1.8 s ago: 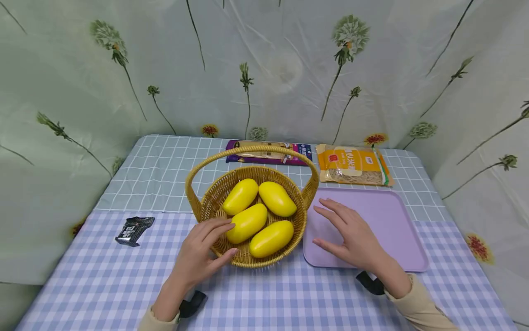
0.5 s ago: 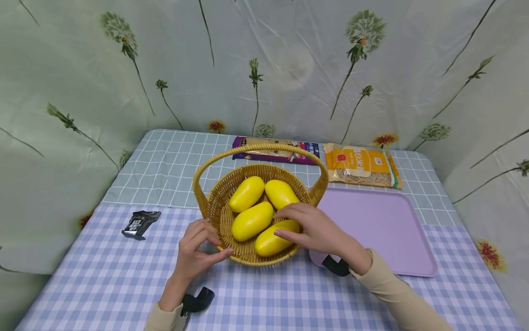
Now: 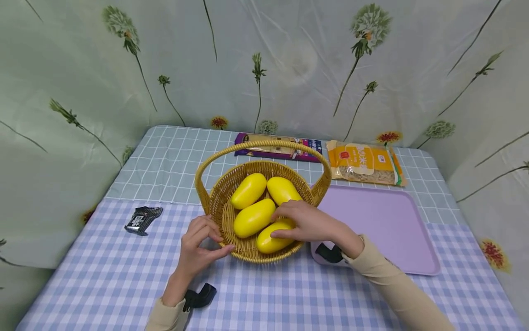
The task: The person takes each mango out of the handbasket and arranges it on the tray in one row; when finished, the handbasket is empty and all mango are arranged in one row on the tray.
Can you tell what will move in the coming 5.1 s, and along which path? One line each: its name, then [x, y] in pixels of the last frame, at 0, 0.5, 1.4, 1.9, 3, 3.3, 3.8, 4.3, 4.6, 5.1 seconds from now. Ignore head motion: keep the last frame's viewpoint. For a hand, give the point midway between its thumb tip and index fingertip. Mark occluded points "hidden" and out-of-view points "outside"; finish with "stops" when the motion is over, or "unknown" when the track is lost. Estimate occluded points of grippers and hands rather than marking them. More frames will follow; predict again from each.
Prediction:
yellow mango: [276, 236] [276, 235] [276, 238] [274, 232] [281, 213] [292, 215] [313, 216] [339, 219] [342, 216] [343, 216]
right hand: [268, 231] [270, 234] [270, 236] [269, 229] [280, 209] [293, 211] [314, 211] [339, 211] [342, 207] [340, 205]

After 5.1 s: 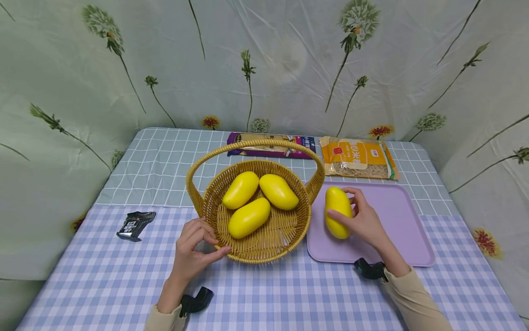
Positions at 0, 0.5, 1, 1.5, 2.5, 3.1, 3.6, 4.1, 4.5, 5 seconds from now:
right hand: [335, 202] [335, 203] [333, 203] [333, 201] [338, 198] [308, 204] [266, 207] [246, 207] [244, 213] [243, 215]

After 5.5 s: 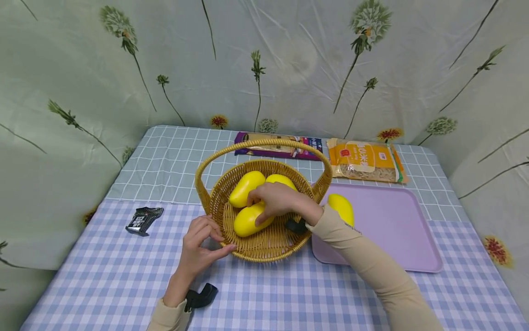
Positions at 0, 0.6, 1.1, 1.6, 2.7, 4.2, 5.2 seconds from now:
yellow mango: [254, 220] [254, 221] [254, 222] [255, 223] [262, 208] [324, 214] [370, 208]
right hand: [250, 217] [250, 220] [248, 222] [248, 223] [255, 205] [326, 210] [373, 199]

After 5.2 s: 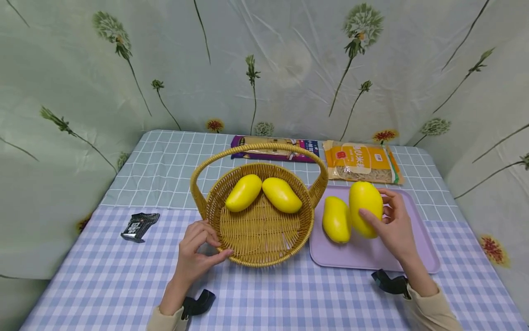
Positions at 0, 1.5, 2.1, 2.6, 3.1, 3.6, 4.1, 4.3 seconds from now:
right hand: [370, 201] [367, 208] [366, 210] [368, 209] [364, 207] [333, 204] [293, 200] [281, 196]

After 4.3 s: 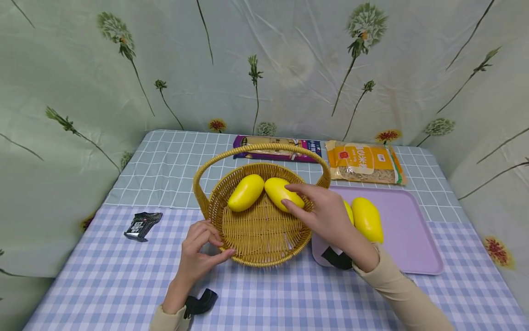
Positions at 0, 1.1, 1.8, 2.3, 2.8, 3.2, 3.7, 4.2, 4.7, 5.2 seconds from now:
yellow mango: [283, 195] [279, 194] [280, 205] [277, 208] [277, 211] [273, 214] [271, 210] [270, 204] [274, 200] [284, 204]
right hand: [283, 196] [271, 192] [269, 201] [265, 205] [264, 207] [263, 210] [260, 206] [261, 199] [266, 196] [280, 201]

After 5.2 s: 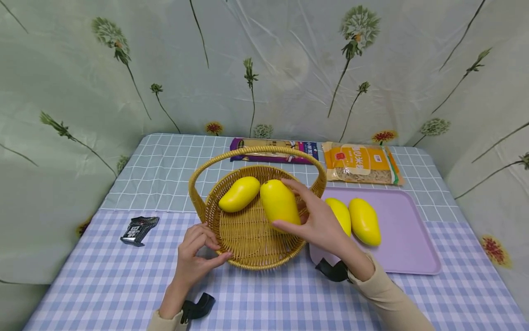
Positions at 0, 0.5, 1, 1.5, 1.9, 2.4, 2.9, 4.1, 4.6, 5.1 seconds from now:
yellow mango: [280, 206] [305, 212] [350, 205] [388, 203] [397, 207] [394, 214] [391, 219] stops
right hand: [276, 203] [306, 211] [353, 203] [392, 197] [401, 201] [398, 207] [393, 210] [395, 213] [401, 211] [375, 211]

